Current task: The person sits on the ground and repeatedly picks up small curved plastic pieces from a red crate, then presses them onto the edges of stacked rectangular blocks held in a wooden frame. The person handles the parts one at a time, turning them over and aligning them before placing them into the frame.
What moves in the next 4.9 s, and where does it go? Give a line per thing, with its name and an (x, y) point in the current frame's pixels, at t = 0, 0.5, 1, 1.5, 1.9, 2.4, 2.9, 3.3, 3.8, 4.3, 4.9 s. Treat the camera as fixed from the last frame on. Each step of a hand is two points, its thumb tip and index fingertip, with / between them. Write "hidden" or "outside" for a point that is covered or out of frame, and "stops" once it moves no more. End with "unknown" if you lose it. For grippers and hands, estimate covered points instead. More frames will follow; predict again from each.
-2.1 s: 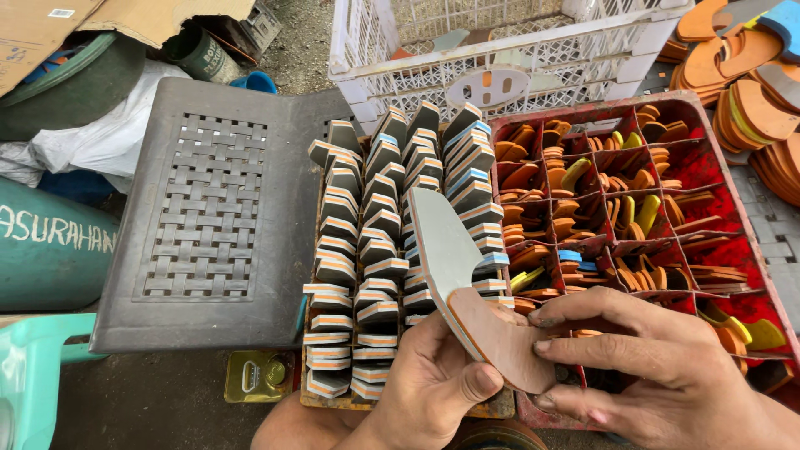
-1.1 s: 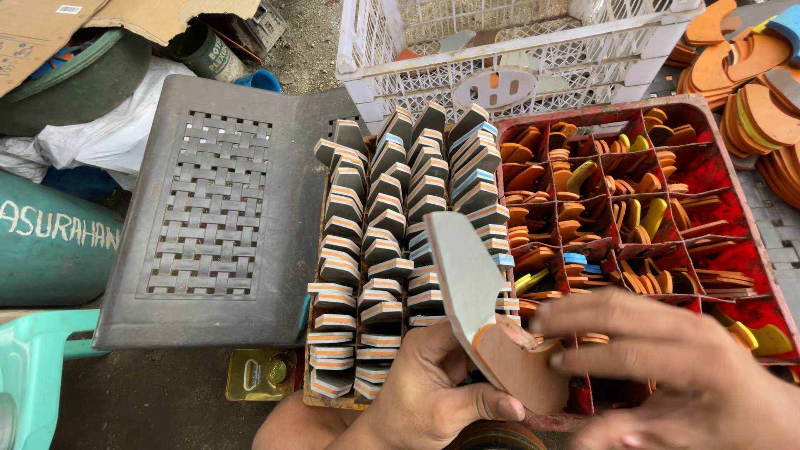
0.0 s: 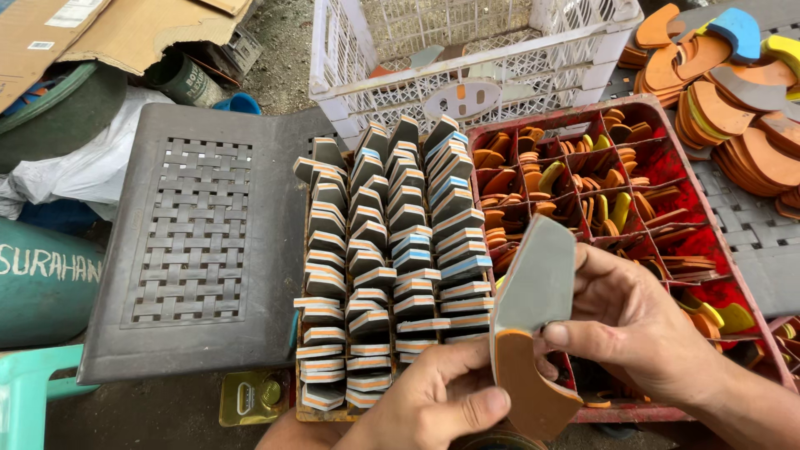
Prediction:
grey layered curved block: (528, 319) (549, 328) (534, 330) (531, 316) (532, 315) (527, 318) (527, 320) (532, 325) (533, 323) (603, 313) (558, 314)
orange curved plastic piece: (531, 387) (526, 348) (518, 351) (517, 344) (517, 341) (513, 344) (513, 352) (516, 352) (517, 348) (558, 367) (553, 377)
left hand: (504, 392)/(535, 353) (516, 367)/(538, 351) (534, 381)/(545, 360) (535, 375)/(545, 354) (540, 377)/(543, 348) (538, 377)/(541, 352) (539, 383)/(543, 360) (538, 382)/(545, 357) (541, 383)/(545, 352) (542, 393)/(532, 352) (554, 437)/(576, 366)
right hand: (554, 332)/(537, 276) (529, 347)/(526, 300) (524, 347)/(528, 315) (520, 337)/(534, 310) (528, 331)/(523, 296) (521, 333)/(547, 313) (518, 339)/(529, 311) (522, 344)/(520, 295) (518, 354)/(505, 279) (579, 355)/(533, 315) (574, 345)/(525, 282)

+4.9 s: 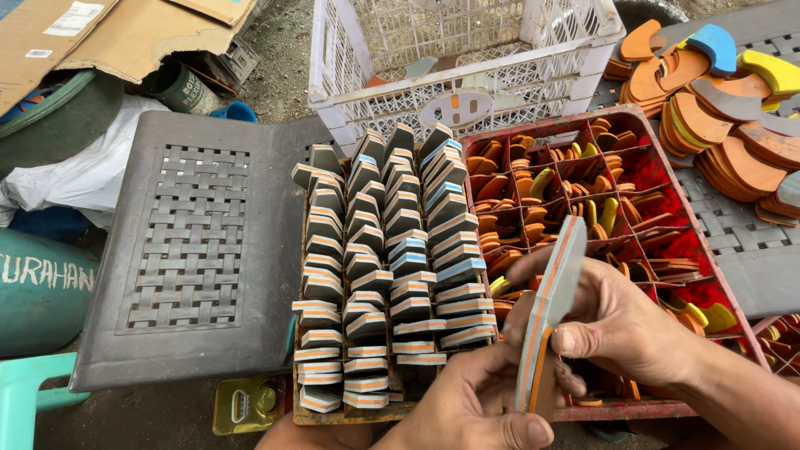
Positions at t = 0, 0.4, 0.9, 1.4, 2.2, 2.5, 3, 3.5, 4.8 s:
grey layered curved block: (550, 312) (505, 295) (508, 297) (502, 297) (457, 362) (441, 357) (451, 329) (439, 335) (485, 338)
orange curved plastic piece: (545, 375) (523, 337) (526, 337) (523, 334) (501, 351) (485, 356) (460, 363) (448, 370) (480, 380)
left hand: (547, 433)/(567, 364) (544, 389)/(529, 320) (548, 388)/(536, 313) (548, 389)/(527, 313) (497, 392)/(510, 361) (479, 392)/(505, 362) (484, 376)/(489, 342) (470, 383)/(480, 355) (484, 393)/(495, 344)
right hand: (565, 343)/(517, 282) (524, 362)/(506, 321) (521, 361)/(510, 329) (515, 356)/(501, 327) (578, 380)/(564, 364) (608, 397)/(604, 393) (616, 386)/(597, 368) (614, 416)/(601, 405) (578, 371)/(575, 361)

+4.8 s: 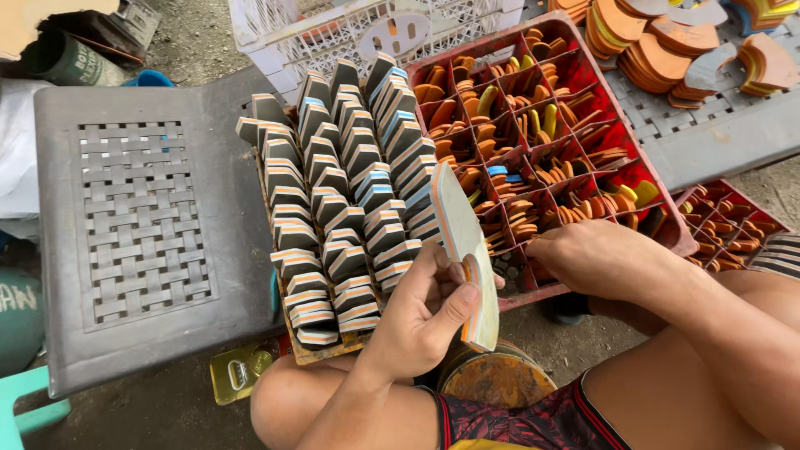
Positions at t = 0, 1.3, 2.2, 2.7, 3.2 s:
grey layered curved block: (465, 247) (473, 166) (501, 194) (509, 202) (508, 201)
orange curved plastic piece: (468, 285) hidden (506, 239) (515, 246) (515, 248)
orange curved plastic piece: hidden (535, 193) (525, 229) stops
left hand: (473, 294)/(475, 252) (487, 203)/(467, 177) (504, 225)/(494, 205) (514, 229)/(503, 206) (513, 230)/(499, 207)
right hand: (548, 269)/(544, 261) (542, 197)/(522, 157) (526, 221)/(513, 188) (521, 225)/(513, 196) (521, 227)/(514, 198)

